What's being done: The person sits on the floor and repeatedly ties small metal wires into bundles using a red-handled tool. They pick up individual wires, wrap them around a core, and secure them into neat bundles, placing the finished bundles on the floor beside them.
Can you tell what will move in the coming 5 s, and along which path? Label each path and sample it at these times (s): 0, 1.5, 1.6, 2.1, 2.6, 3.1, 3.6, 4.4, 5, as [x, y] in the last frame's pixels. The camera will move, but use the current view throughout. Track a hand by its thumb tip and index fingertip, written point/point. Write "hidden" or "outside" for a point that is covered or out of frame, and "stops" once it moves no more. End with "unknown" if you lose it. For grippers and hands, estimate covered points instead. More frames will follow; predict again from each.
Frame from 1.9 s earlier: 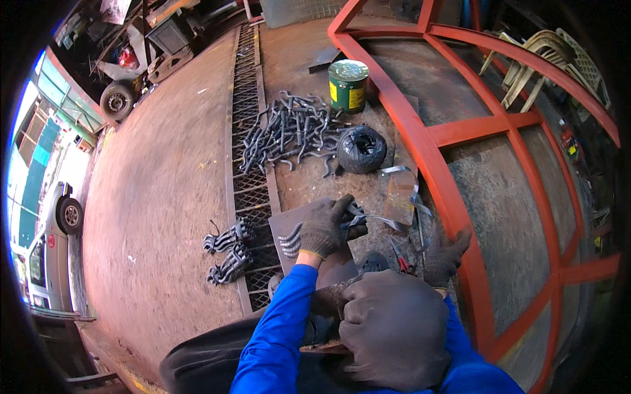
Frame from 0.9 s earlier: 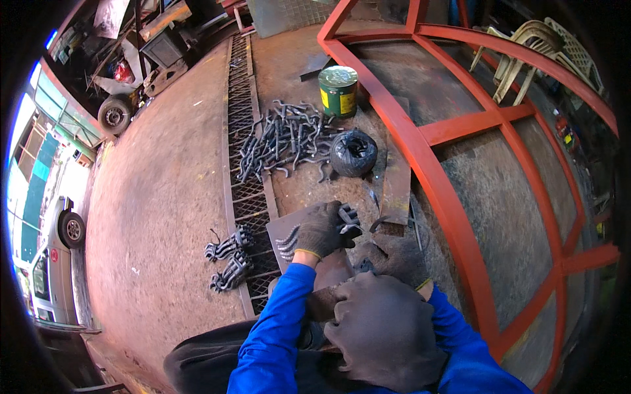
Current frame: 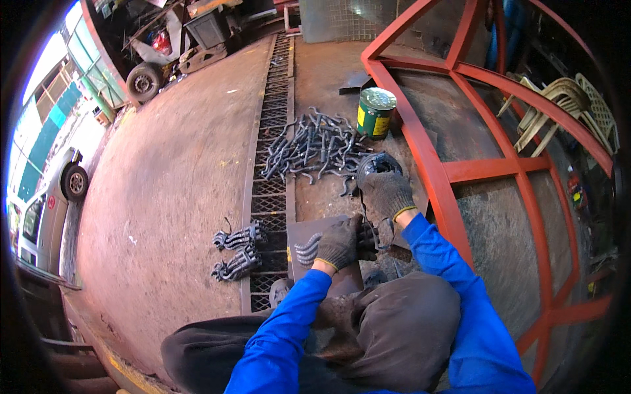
strip of black plastic twine: [363, 212] [382, 245] [381, 249] [374, 236] [377, 223] [374, 219] [374, 226] [370, 246] [368, 245]
left hand: [366, 251]/[359, 218] [367, 257]/[366, 218] [367, 256]/[366, 218] [367, 258]/[366, 224] [371, 255]/[368, 225] [374, 259]/[368, 217] [377, 250]/[366, 220] [367, 250]/[364, 219] [361, 263]/[363, 220]
right hand: [366, 188]/[370, 187] [393, 258]/[394, 248] [393, 261]/[393, 253] [396, 246]/[393, 236] [386, 196]/[382, 194] [384, 196]/[380, 191] [385, 214]/[387, 210] [385, 269]/[385, 264] [386, 285]/[391, 283]

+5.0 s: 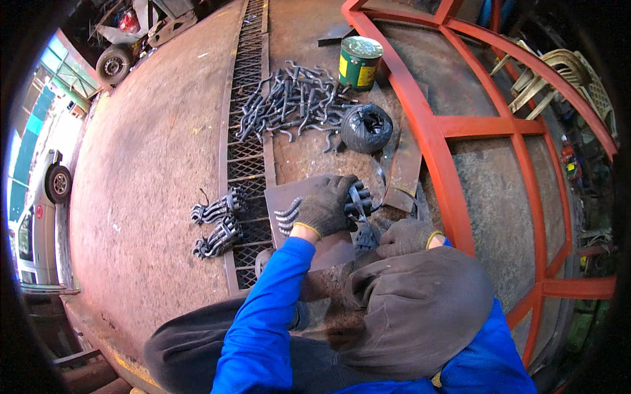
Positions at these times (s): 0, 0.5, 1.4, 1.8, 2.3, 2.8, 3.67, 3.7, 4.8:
left hand: [352, 228]/[351, 179] [364, 218]/[353, 177] [361, 219]/[352, 180] [357, 217]/[350, 181] [360, 220]/[351, 178] [357, 220]/[351, 181] [359, 220]/[350, 183] [358, 220]/[350, 183] [352, 233]/[356, 178]
right hand: [381, 253]/[386, 249] [368, 241]/[365, 226] [384, 220]/[384, 207] [365, 239]/[369, 233] [374, 248]/[371, 244] [367, 265]/[365, 256] [372, 250]/[374, 256] [372, 250]/[375, 256] [380, 231]/[378, 226]

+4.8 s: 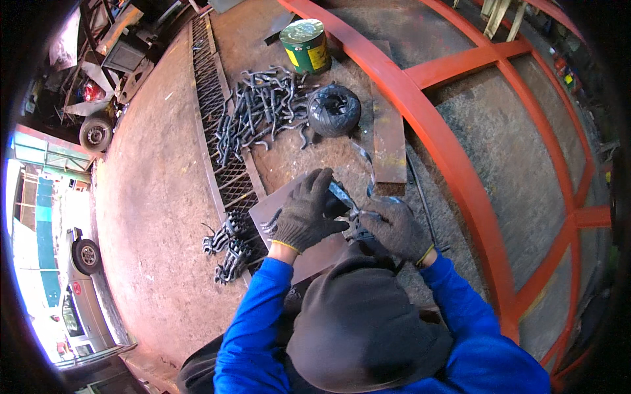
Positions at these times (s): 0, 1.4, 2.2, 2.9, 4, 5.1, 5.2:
bundle of bent metal rods: [306, 212] [301, 211] [303, 213] [311, 224] [313, 215] [313, 211] [313, 210]
strip of black plastic twine: [349, 202] [328, 182] [332, 179] [353, 183] [336, 188] [348, 204] [348, 200]
left hand: [344, 226]/[330, 171] [331, 197]/[338, 187] [328, 205]/[326, 183] [334, 180]/[343, 174] [347, 211]/[337, 170] [345, 215]/[335, 185] [347, 214]/[336, 182]
right hand: [367, 219]/[367, 213] [326, 175]/[328, 175] [325, 151]/[334, 161] [347, 134]/[354, 139] [363, 206]/[370, 207] [376, 269]/[379, 256] [374, 264]/[381, 250]

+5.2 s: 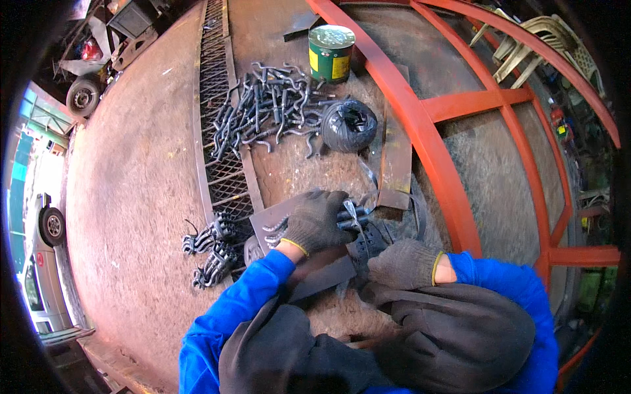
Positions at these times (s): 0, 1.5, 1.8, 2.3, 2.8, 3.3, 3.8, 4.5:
bundle of bent metal rods: [317, 226] [310, 233] [311, 233] [317, 236] stops
strip of black plastic twine: [356, 221] [349, 213] [352, 215] [355, 238] [353, 246] stops
left hand: [352, 234]/[345, 200] [342, 232]/[336, 205] [349, 234]/[343, 204] [345, 245]/[334, 207] [344, 243]/[332, 207] stops
right hand: [377, 286]/[382, 272] [353, 238]/[358, 229] [354, 240]/[361, 229] [356, 211]/[348, 208] [346, 212]/[332, 206] [336, 209]/[340, 212] stops

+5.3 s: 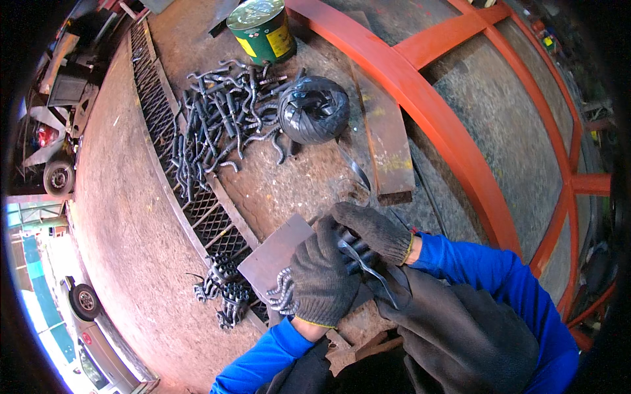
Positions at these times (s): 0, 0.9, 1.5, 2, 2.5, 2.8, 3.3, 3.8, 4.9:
bundle of bent metal rods: [321, 271] [325, 269] [324, 270] [331, 269] [327, 271] [311, 253] [312, 259] [320, 258] [320, 254]
strip of black plastic twine: [363, 264] [369, 261] [379, 256] [385, 268] [378, 260] [367, 252] [372, 250] [412, 254] [411, 247]
left hand: [361, 264]/[326, 221] [367, 254]/[330, 216] [358, 251]/[340, 211] [356, 243]/[337, 210] [356, 256]/[332, 219] [341, 248]/[327, 209] [357, 260]/[326, 214] [368, 254]/[373, 235] [366, 230]/[371, 206]
right hand: [345, 227]/[330, 216] [351, 229]/[336, 224] [360, 217]/[345, 211] [374, 223]/[363, 202] [368, 216]/[362, 208] [367, 202]/[349, 214] [340, 189]/[336, 170] [288, 284]/[278, 258] [285, 268]/[278, 256]

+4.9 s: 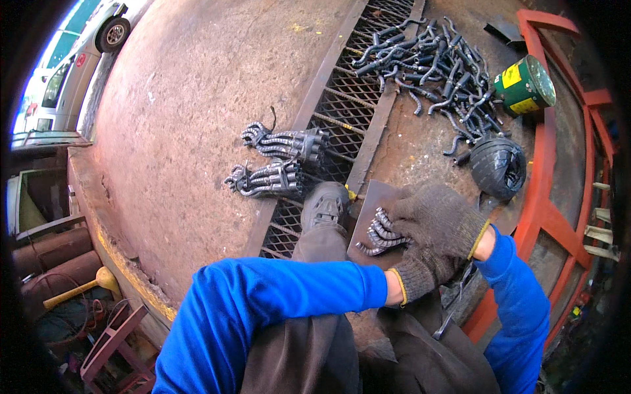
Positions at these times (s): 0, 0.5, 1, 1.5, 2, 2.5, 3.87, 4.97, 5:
bundle of bent metal rods: [412, 244] [411, 246] [408, 247] [409, 242] [418, 245] [416, 239] [413, 220] [419, 228] [416, 228]
strip of black plastic twine: [452, 305] [449, 316] [455, 313] [458, 305] [454, 304] [445, 273] [438, 256] [467, 307] [468, 289]
left hand: [446, 265]/[459, 255] [442, 274]/[455, 264] [446, 276]/[458, 265] [448, 277]/[460, 265] [437, 276]/[450, 260] [428, 264]/[453, 223] [431, 232]/[449, 207] [439, 251]/[463, 214] [439, 250]/[462, 214]
right hand: [401, 228]/[398, 212] [366, 253]/[385, 196] [366, 243]/[368, 198] [374, 254]/[362, 237] [388, 240]/[373, 204] [443, 280]/[465, 257] [435, 295]/[431, 283] [461, 322]/[438, 332] [456, 316]/[431, 321]

